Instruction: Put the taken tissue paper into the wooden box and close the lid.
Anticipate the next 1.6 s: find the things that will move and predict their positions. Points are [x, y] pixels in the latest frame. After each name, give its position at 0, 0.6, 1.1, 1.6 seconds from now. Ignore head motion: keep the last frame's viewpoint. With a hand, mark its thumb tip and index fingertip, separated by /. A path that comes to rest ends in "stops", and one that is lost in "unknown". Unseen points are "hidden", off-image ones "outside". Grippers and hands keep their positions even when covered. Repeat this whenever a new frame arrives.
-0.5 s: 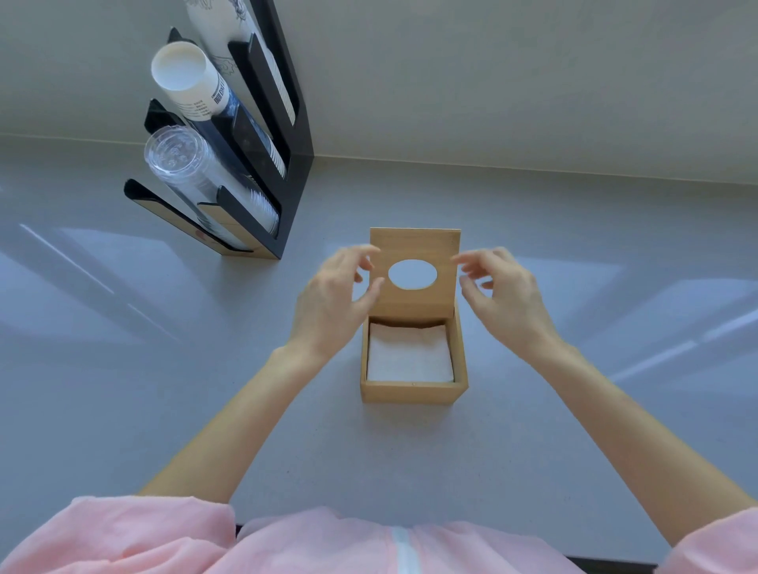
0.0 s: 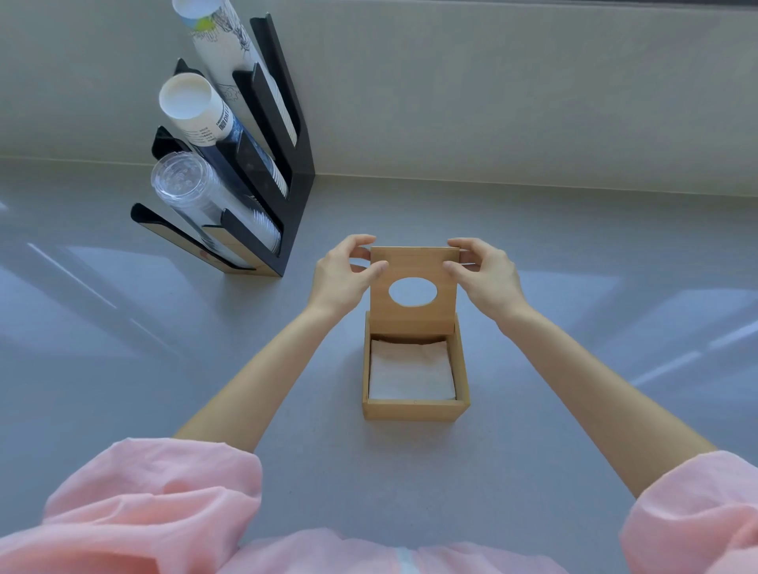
left hand: [385, 258]/[376, 238] [385, 266]/[379, 260] [375, 311]/[377, 303] [372, 353]/[380, 340]
right hand: [450, 259]/[449, 238] [460, 267]/[454, 255] [460, 312]/[455, 306] [454, 360]/[440, 340]

